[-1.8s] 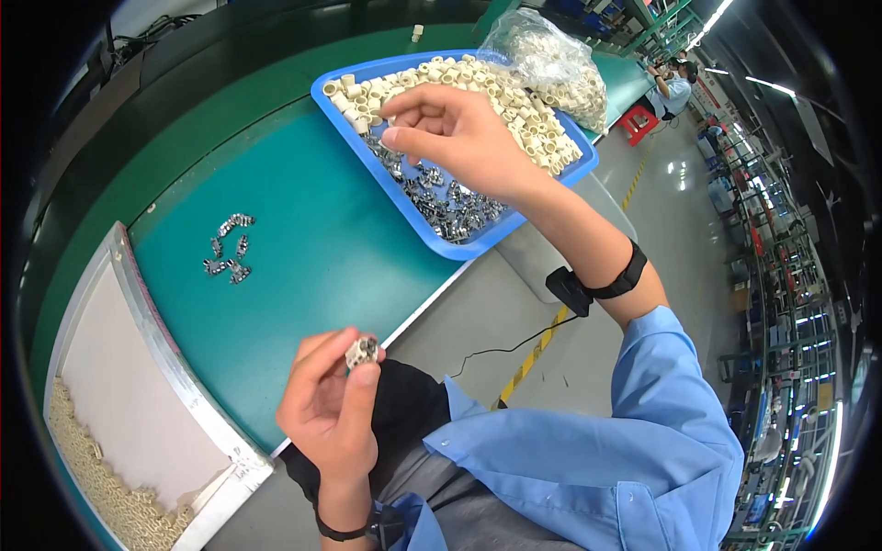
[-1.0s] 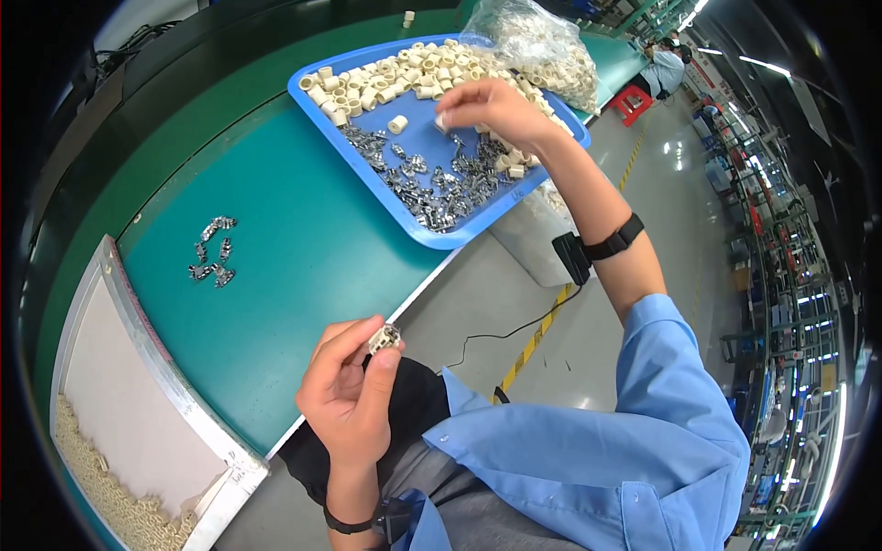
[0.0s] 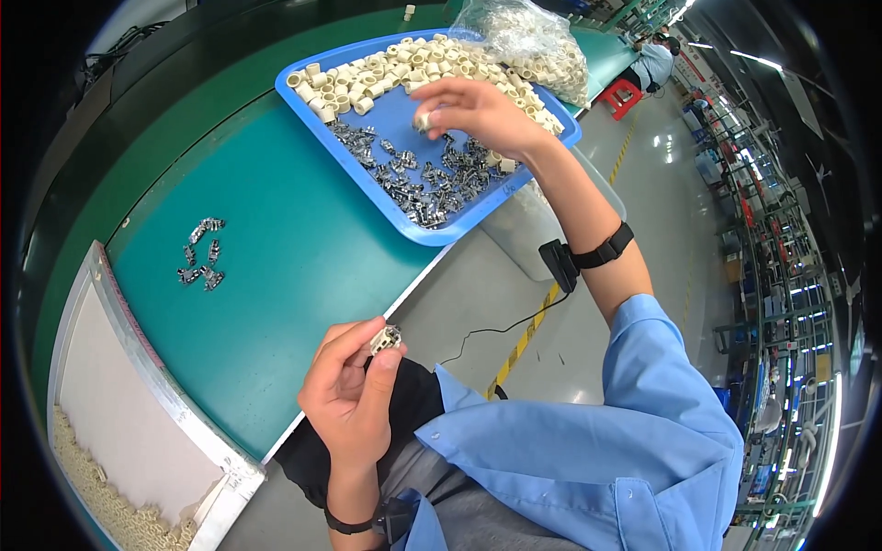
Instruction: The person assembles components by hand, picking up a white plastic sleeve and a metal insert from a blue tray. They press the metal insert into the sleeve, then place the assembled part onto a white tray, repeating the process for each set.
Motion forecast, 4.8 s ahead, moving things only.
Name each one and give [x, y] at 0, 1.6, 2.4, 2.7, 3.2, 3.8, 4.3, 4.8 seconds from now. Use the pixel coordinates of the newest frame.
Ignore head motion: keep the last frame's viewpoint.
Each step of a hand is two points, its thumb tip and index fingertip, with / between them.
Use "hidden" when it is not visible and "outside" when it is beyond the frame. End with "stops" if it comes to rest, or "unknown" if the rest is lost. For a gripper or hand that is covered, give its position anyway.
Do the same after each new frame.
cream plastic core with metal insert: hidden [360, 344] [367, 354] [372, 362] [381, 378] [220, 281] [127, 197] [154, 161]
cream plastic sleeve: [422, 121] [397, 188] [385, 344] [387, 343] [391, 366] [349, 404] [123, 187] [149, 154]
right hand: [431, 124]/[415, 109] [413, 197]/[397, 179] [397, 350]/[386, 323] [402, 360]/[395, 338] [402, 382]/[396, 360] [353, 422]/[319, 392] [314, 330]/[297, 298] [315, 327]/[309, 301]

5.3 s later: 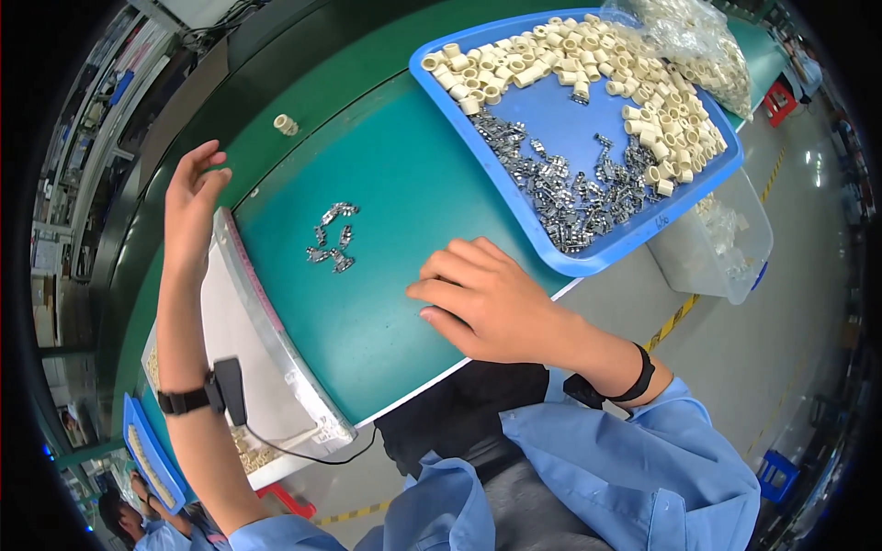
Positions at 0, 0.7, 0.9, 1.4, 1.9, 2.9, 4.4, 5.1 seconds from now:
cream slotted plastic core: hidden hidden hidden hidden [266, 446] [347, 475] [385, 431] [398, 429]
small metal insert: hidden hidden hidden hidden [364, 277] [368, 336] [379, 436] [401, 432]
left hand: [227, 172]/[222, 149] [250, 456]/[244, 441] [266, 460]/[259, 446] [275, 446]/[275, 440] [258, 451]/[259, 436] [360, 478]/[337, 460] [359, 419]/[390, 413] [364, 417]/[397, 406]
right hand: [432, 318]/[424, 298] [369, 274]/[361, 264] [373, 275]/[364, 267] [374, 277]/[366, 274] [376, 275]/[367, 273] [375, 346]/[360, 335] [386, 445]/[392, 435] [411, 428]/[397, 421]

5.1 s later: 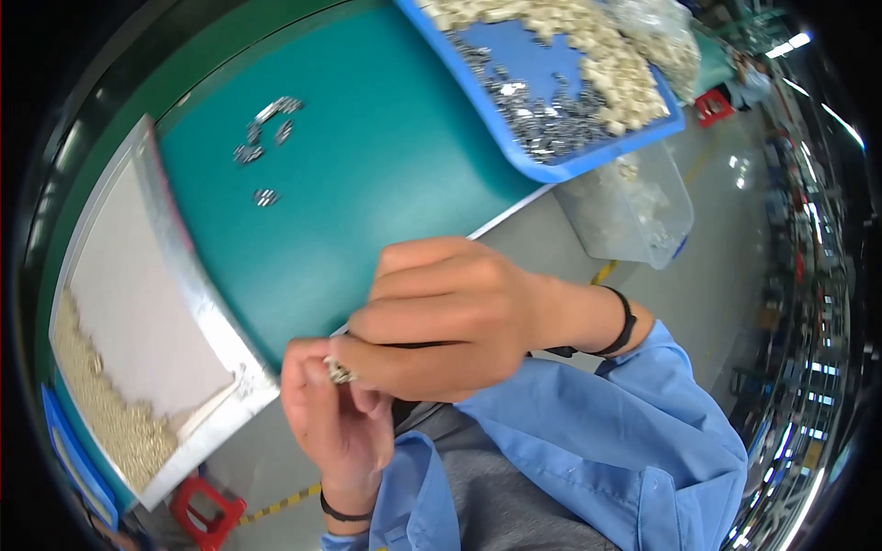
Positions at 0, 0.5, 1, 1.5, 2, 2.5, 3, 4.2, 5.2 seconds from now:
cream slotted plastic core: [339, 371] [353, 375] [375, 387] [399, 370] [430, 346] [438, 328] [450, 302] [426, 350] [419, 389]
small metal insert: [343, 373] [351, 371] [371, 383] [393, 366] [426, 342] [435, 328] [449, 308] [423, 354] [416, 397]
cream plastic sleeve: hidden hidden [523, 38] [524, 46] [544, 51] [530, 138] [531, 228] [518, 325] [512, 314]
small metal insert: hidden hidden [520, 45] [514, 49] [531, 52] [518, 138] [505, 247] [481, 319] [479, 318]
left hand: [290, 363]/[330, 344] [347, 386]/[353, 337] [368, 398]/[363, 354] [389, 378]/[388, 337] [418, 353]/[422, 323] [469, 237]/[469, 232] [497, 257]/[498, 224] [479, 333]/[470, 298] [476, 329]/[469, 296]
right hand: [358, 362]/[341, 351] [545, 60]/[532, 44] [523, 24]/[515, 16] [533, 51]/[523, 39] [544, 56]/[535, 61] [539, 134]/[542, 158] [540, 262]/[530, 232] [522, 317]/[523, 297] [511, 330]/[506, 298]

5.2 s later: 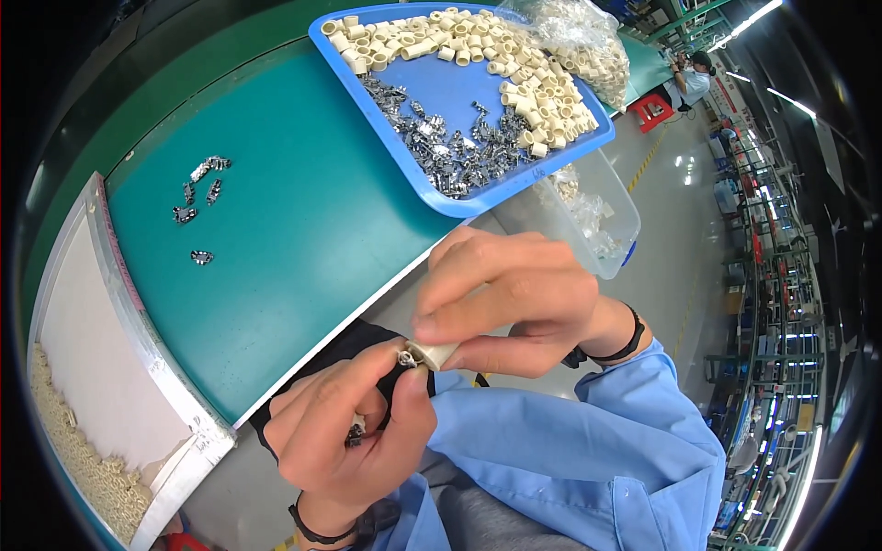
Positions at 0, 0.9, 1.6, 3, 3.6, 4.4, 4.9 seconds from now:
cream slotted plastic core: [356, 428] [325, 421] [314, 416] hidden [312, 384] [296, 408] [319, 432]
small metal insert: [354, 435] [322, 426] [311, 419] hidden [310, 384] [302, 399] hidden
cream plastic sleeve: [436, 351] [428, 377] [410, 385] [429, 86] stops
small metal insert: [408, 357] [401, 383] [384, 396] hidden hidden hidden hidden
cream plastic sleeve: hidden hidden hidden [463, 57] [419, 182] [302, 391] [320, 417]
left hand: [407, 367]/[394, 337] [402, 387]/[383, 373] [387, 402]/[369, 394] [359, 342]/[356, 340] [324, 395]/[299, 333] [311, 415]/[272, 389] [341, 435]/[296, 400]
right hand: [440, 366]/[426, 338] [433, 383]/[418, 364] [425, 401]/[396, 372] [463, 64]/[461, 53] [428, 188]/[401, 176] [319, 383]/[283, 365] [330, 430]/[311, 395]

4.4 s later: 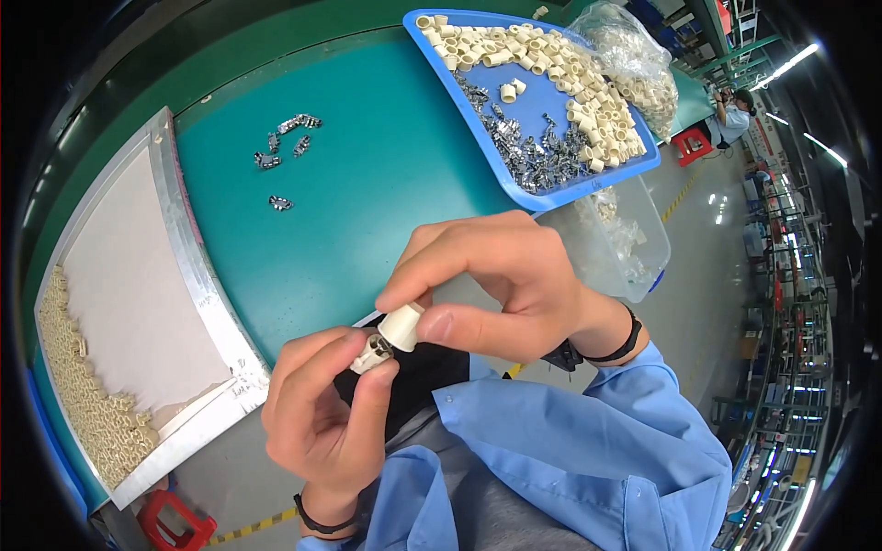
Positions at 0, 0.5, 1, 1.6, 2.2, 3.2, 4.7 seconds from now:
cream slotted plastic core: [371, 354] [387, 383] [351, 358] hidden hidden [225, 70] [356, 14]
cream plastic sleeve: [507, 92] [507, 92] [507, 92] [507, 92] [507, 92] [507, 98] [505, 352]
cream plastic sleeve: [401, 326] [410, 357] [369, 346] [310, 322] [268, 219] [222, 60] [357, 3]
left hand: [382, 364]/[352, 330] [406, 389]/[372, 346] [370, 367]/[341, 324] [316, 339]/[308, 297] [283, 239]/[267, 184] [223, 70]/[220, 44] [488, 354]/[502, 305]
right hand: [420, 320]/[387, 299] [417, 370]/[406, 333] [372, 372]/[369, 334] [315, 346]/[290, 297] [326, 254]/[312, 182] [524, 108]/[517, 90] [533, 361]/[509, 284]

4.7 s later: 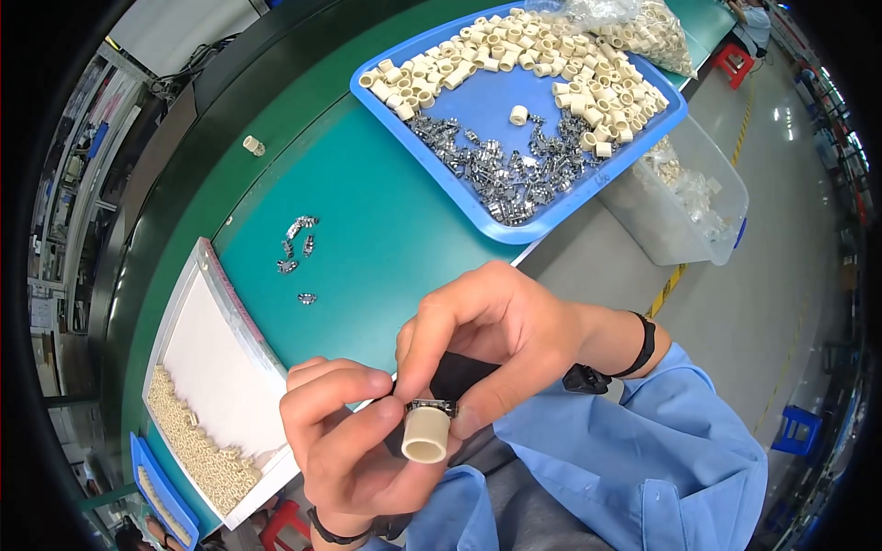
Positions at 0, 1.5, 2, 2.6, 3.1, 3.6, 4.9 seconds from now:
cream plastic sleeve: [426, 433] [332, 419] [361, 376] [379, 316] [375, 321] [368, 325] [368, 325]
small metal insert: [431, 406] [442, 386] [442, 370] [441, 362] [422, 321] [408, 309] [383, 389]
left hand: [449, 419]/[397, 407] [355, 430]/[316, 393] [373, 385]/[354, 352] [386, 330]/[372, 312] [379, 339]/[363, 320] [215, 463]/[207, 456] [395, 416]/[376, 399]
right hand: [468, 434]/[405, 388] [450, 388]/[420, 378] [452, 375]/[426, 369] [448, 366]/[440, 361] [426, 326]/[431, 320] [417, 312]/[411, 311] [408, 373]/[378, 384]

